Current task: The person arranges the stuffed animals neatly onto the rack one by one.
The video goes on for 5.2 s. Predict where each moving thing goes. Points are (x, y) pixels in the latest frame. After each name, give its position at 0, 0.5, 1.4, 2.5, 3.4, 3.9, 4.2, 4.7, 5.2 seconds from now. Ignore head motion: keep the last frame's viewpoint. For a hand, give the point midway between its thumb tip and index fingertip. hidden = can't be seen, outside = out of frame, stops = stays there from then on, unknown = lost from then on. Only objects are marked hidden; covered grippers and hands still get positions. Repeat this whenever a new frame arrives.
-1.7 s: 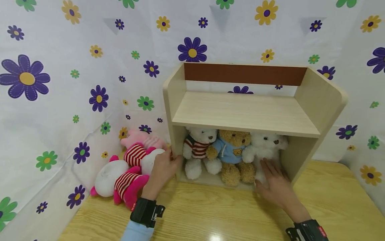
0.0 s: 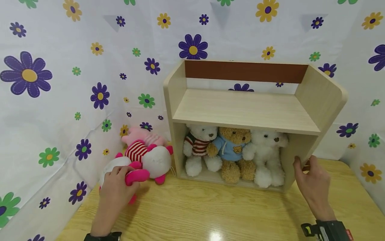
pink and white panda plush with yellow glasses: (122, 174) (141, 162) (140, 181) (145, 182) (158, 183) (185, 188) (200, 189) (228, 162) (246, 131)
left hand: (133, 172) (111, 154) (114, 167) (134, 175) (145, 181) (171, 184) (185, 183) (204, 166) (223, 140)

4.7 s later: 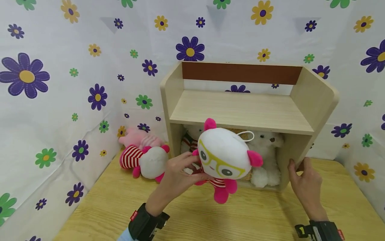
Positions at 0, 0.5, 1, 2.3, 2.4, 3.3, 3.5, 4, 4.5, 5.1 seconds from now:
pink and white panda plush with yellow glasses: (224, 161) (240, 131) (257, 92) (252, 73) (252, 73) (278, 73) (283, 73) stops
left hand: (201, 166) (219, 140) (231, 108) (227, 92) (228, 92) (249, 91) (252, 92) (249, 95) (264, 119) (265, 163)

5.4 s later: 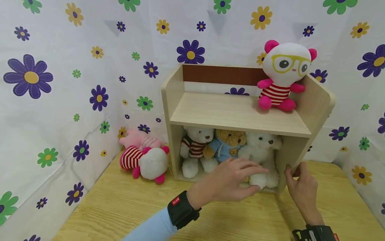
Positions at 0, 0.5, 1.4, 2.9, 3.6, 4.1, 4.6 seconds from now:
pink and white panda plush with yellow glasses: (146, 161) (146, 161) (146, 161) (147, 165) (145, 164) (145, 180) (146, 179)
left hand: (253, 176) (230, 182) (191, 176) (131, 159) (134, 165) (135, 170) (137, 177)

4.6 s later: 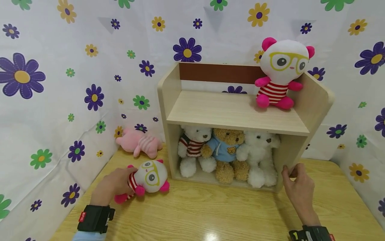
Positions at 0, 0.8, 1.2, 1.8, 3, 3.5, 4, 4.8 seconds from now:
pink and white panda plush with yellow glasses: (143, 179) (146, 185) (153, 190) (155, 196) (203, 131) (214, 90) (219, 74) (235, 72)
left hand: (134, 177) (136, 184) (139, 188) (142, 193) (183, 144) (200, 106) (208, 94) (218, 90)

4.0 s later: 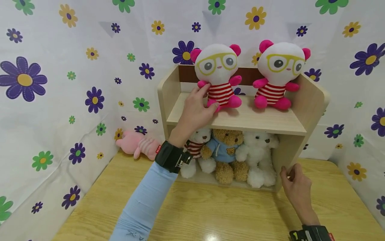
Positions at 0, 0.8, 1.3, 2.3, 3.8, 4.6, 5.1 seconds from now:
pink and white panda plush with yellow glasses: (218, 76) (234, 73) stops
light pink frog plush: (137, 144) (137, 144) (137, 144) (137, 144) (137, 144) (139, 143) (134, 152)
left hand: (207, 95) (217, 91) (220, 96) (181, 170) (140, 155) (142, 158) (128, 156)

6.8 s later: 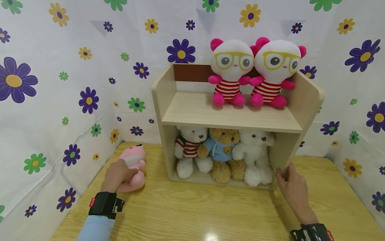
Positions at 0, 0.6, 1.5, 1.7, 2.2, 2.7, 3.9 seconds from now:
light pink frog plush: (132, 167) (118, 131) (136, 119) (147, 118) (171, 101) (185, 78) (189, 70)
left hand: (130, 168) (120, 141) (138, 136) (146, 135) (165, 120) (178, 98) (186, 89)

